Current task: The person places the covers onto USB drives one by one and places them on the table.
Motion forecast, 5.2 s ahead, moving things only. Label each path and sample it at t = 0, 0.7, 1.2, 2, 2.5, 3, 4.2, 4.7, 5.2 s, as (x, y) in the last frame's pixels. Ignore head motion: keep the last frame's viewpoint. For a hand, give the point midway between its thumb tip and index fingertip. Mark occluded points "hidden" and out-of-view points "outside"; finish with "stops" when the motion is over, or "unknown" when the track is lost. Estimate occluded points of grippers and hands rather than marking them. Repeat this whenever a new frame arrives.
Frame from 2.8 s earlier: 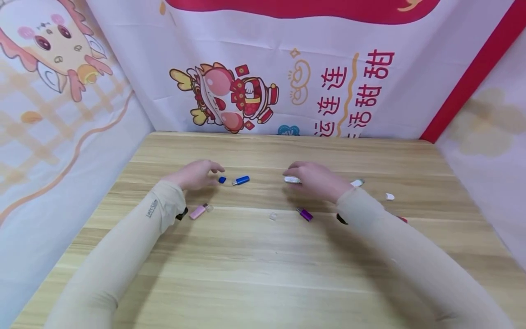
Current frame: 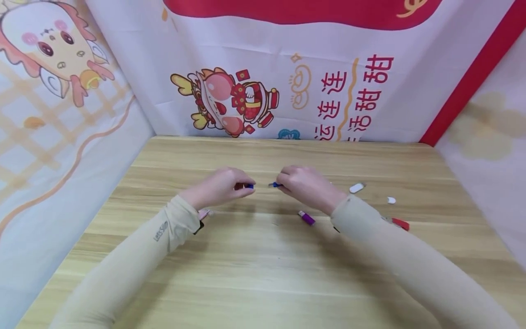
blue USB drive: (277, 186) (314, 212) (328, 227) (328, 231) (326, 231) (327, 230) (314, 228) stops
blue USB cap: (249, 186) (287, 210) (305, 226) (313, 231) (315, 231) (314, 229) (303, 227) (302, 226) (299, 226)
left hand: (251, 191) (289, 215) (305, 227) (315, 235) (317, 234) (315, 232) (305, 227) (302, 227) (299, 227)
right hand: (274, 188) (314, 216) (330, 227) (330, 230) (329, 230) (321, 231) (308, 228) (305, 227) (302, 227)

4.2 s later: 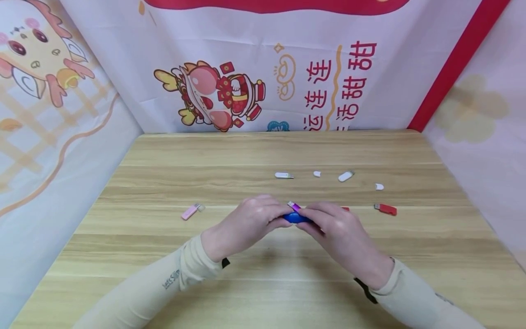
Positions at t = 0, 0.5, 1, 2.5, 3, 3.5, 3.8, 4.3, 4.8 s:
blue USB drive: (298, 218) (296, 218) (294, 218) (293, 222) (292, 219) (289, 215) (286, 213) (282, 207) (273, 200)
blue USB cap: (288, 218) (286, 217) (284, 217) (280, 222) (280, 218) (279, 214) (275, 212) (270, 207) (262, 200)
left hand: (289, 218) (287, 218) (284, 218) (280, 225) (279, 219) (279, 214) (277, 213) (273, 210) (261, 203)
right hand: (292, 219) (289, 218) (287, 218) (287, 226) (286, 223) (282, 218) (280, 216) (277, 210) (267, 204)

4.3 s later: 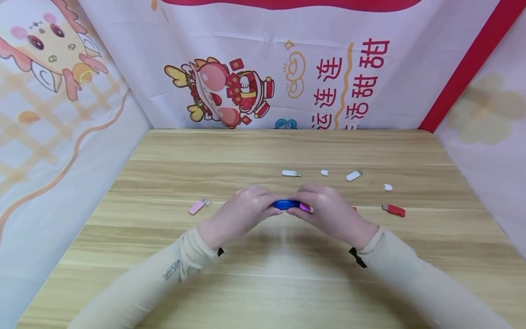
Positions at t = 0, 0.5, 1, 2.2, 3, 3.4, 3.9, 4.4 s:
blue USB drive: (289, 205) (280, 197) (263, 183) (237, 168) stops
blue USB cap: (277, 205) (269, 197) (254, 183) (232, 169) stops
left hand: (279, 207) (268, 200) (252, 188) (232, 172) (233, 167) (252, 164) (280, 169) (290, 172)
right hand: (283, 208) (274, 201) (258, 187) (234, 172) (247, 164) (274, 155) (311, 160) (327, 167)

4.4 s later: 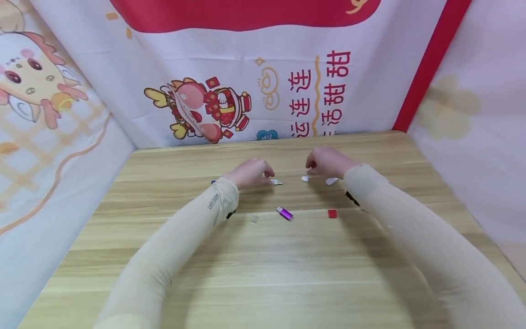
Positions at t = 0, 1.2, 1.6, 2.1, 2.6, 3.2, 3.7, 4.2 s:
white USB drive with green stripe: (275, 182) (274, 182) (274, 182) (270, 181) (262, 182) (261, 196) (266, 214) (271, 219)
white USB cap: (305, 178) (304, 178) (303, 177) (303, 174) (295, 171) (291, 191) (293, 210) (288, 217)
left hand: (270, 180) (272, 182) (271, 184) (265, 184) (259, 186) (257, 200) (262, 217) (264, 221)
right hand: (303, 172) (297, 178) (299, 178) (297, 175) (289, 173) (284, 194) (289, 212) (285, 219)

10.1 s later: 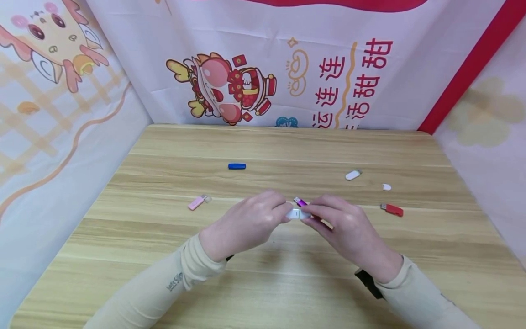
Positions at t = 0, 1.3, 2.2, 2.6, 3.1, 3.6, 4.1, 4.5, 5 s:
white USB drive with green stripe: (294, 214) (294, 211) (296, 211) (295, 197) (289, 172) (283, 164) (278, 166) stops
white USB cap: (305, 215) (308, 212) (309, 212) (307, 197) (298, 172) (290, 165) (284, 166) stops
left hand: (288, 213) (290, 213) (293, 212) (292, 199) (286, 176) (279, 167) (275, 167) stops
right hand: (298, 217) (301, 213) (301, 213) (302, 201) (292, 176) (285, 166) (281, 167) stops

